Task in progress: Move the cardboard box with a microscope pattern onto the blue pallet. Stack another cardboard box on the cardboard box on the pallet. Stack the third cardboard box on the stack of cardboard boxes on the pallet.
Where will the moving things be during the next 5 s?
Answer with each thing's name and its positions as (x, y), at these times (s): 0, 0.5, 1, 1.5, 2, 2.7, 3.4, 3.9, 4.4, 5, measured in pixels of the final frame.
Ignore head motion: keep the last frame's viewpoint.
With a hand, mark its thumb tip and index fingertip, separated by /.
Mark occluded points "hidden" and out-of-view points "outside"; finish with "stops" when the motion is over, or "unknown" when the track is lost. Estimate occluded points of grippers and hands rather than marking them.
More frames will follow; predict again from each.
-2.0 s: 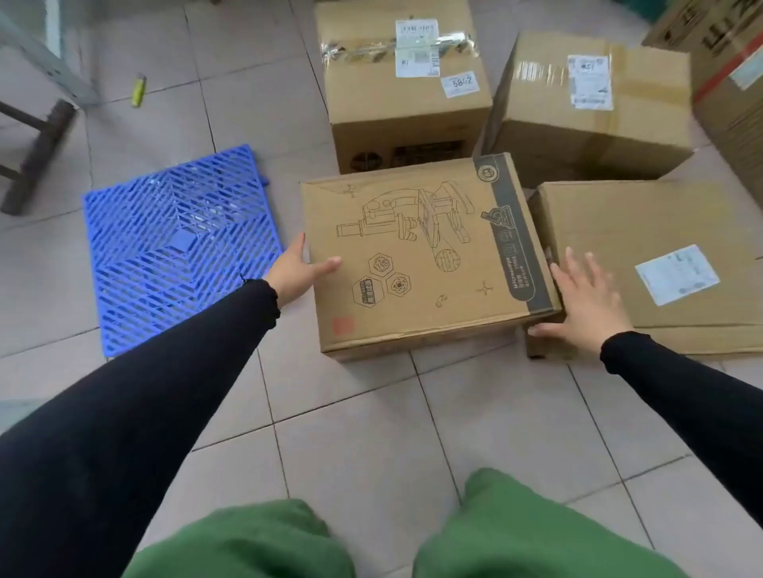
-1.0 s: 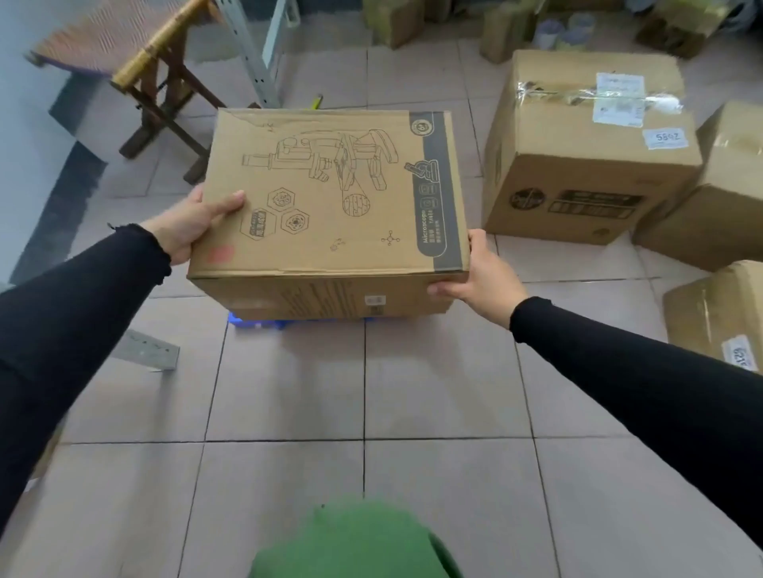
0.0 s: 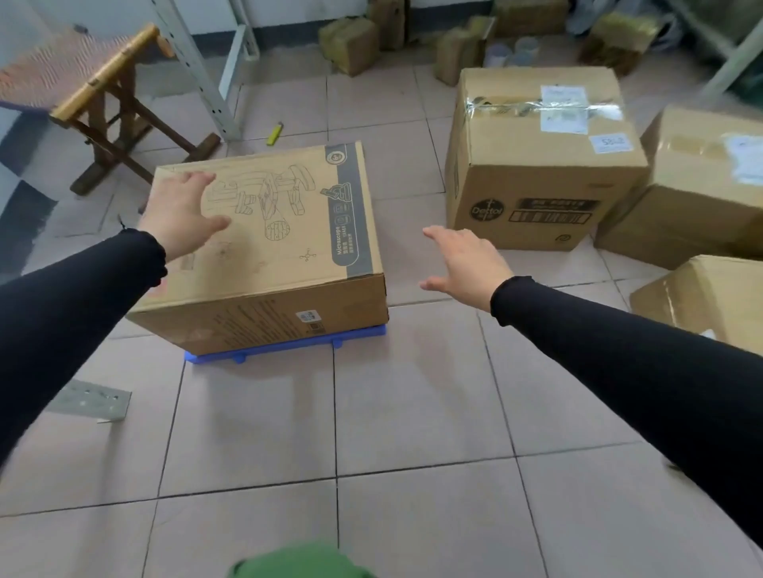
flat creased cardboard box: (703, 304) (703, 304) outside outside outside (292, 92) (198, 174) (234, 242) stops
cardboard box with crossed brown tape: (691, 191) (691, 191) (691, 191) (691, 191) (691, 191) (691, 191) (691, 191) (691, 191) (691, 191) (713, 199)
left hand: (230, 220)/(208, 176) (650, 279)/(647, 224) outside/(711, 323) (748, 377)/(724, 307) (693, 274)/(663, 163) (177, 111)/(108, 59) (128, 181)/(72, 135) (368, 103)/(357, 39) (714, 182)/(707, 130) (700, 197)/(670, 176)
right hand: (421, 282)/(428, 228) outside outside outside outside (421, 191)/(470, 135) (331, 233)/(374, 187) (519, 178)/(540, 103) outside outside

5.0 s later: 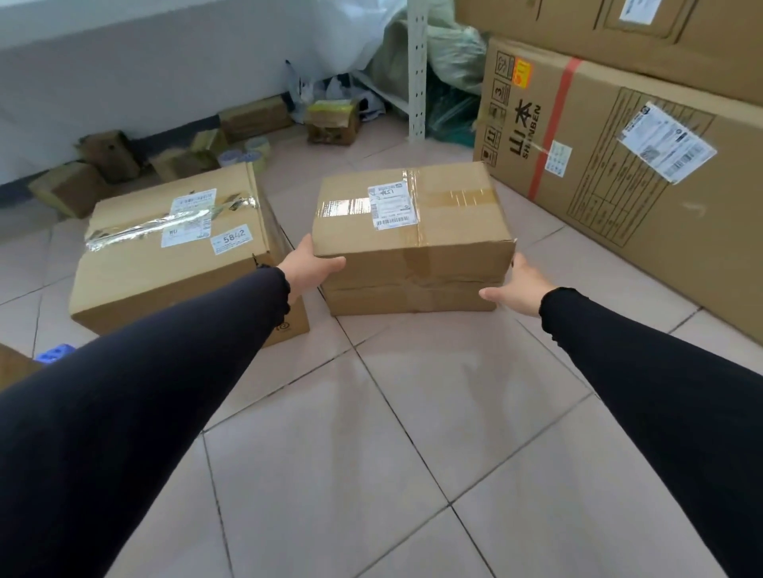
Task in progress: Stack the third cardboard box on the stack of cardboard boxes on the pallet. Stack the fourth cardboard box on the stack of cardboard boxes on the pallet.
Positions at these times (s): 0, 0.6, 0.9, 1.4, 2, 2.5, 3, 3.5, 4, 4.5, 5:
cardboard box with crossed brown tape: (411, 236) (432, 210) (342, 88) outside outside outside stops
Dettol cardboard box: (179, 256) (179, 256) (179, 256) (179, 256) (179, 256) (179, 256) (179, 256) (179, 256) (184, 275) (207, 301) outside
left hand: (342, 259)/(323, 243) (327, 222)/(316, 216) (139, 96)/(154, 96) unknown
right hand: (482, 289)/(516, 252) (501, 246)/(553, 214) (430, 110)/(473, 85) outside outside outside outside (206, 260)/(230, 203) (255, 318)/(283, 269) (246, 291)/(280, 262) outside

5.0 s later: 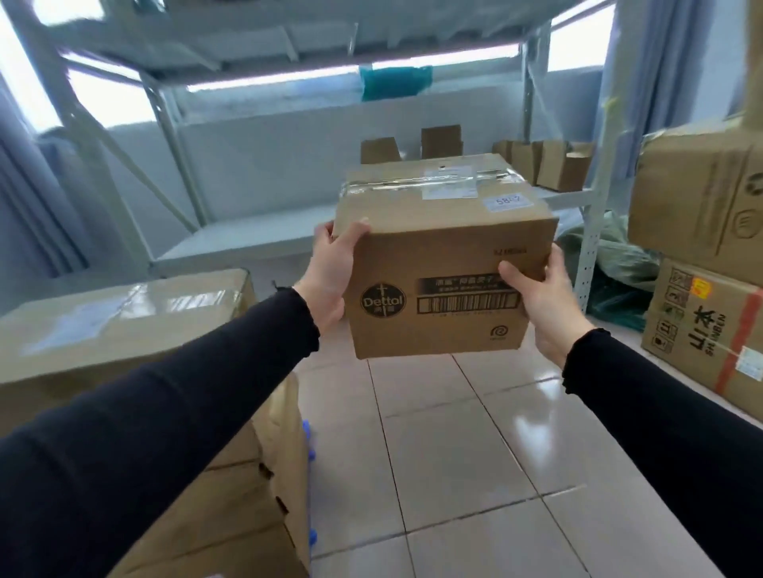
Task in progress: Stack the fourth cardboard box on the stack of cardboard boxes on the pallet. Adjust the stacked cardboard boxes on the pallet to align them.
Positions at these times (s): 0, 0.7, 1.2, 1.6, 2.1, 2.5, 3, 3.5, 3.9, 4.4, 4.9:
flat creased cardboard box: (215, 507) (215, 507) (215, 507) (215, 507) (215, 507) (215, 507) (215, 507) (215, 507) (215, 507) (200, 498) (199, 494)
cardboard box with crossed brown tape: (119, 346) (119, 346) (119, 346) (119, 346) (70, 442) (69, 441) (100, 424) (101, 424) (92, 426) stops
Dettol cardboard box: (441, 256) (50, 187) (81, 246) (96, 241) stops
left hand: (367, 221)/(347, 227) outside outside outside outside outside (20, 510)/(0, 478) (21, 512)/(12, 487) (42, 539)/outside (87, 575)/(70, 555) (88, 570)/(72, 550)
right hand: (503, 261)/(523, 239) (139, 148)/(151, 72) (119, 207)/(143, 140) (174, 341)/(204, 285) (177, 350)/(200, 299) (177, 350)/(207, 300) (220, 468)/(248, 413) (232, 457)/(243, 423) (222, 502)/(276, 420) (246, 534)/(261, 486) (239, 522)/(245, 480)

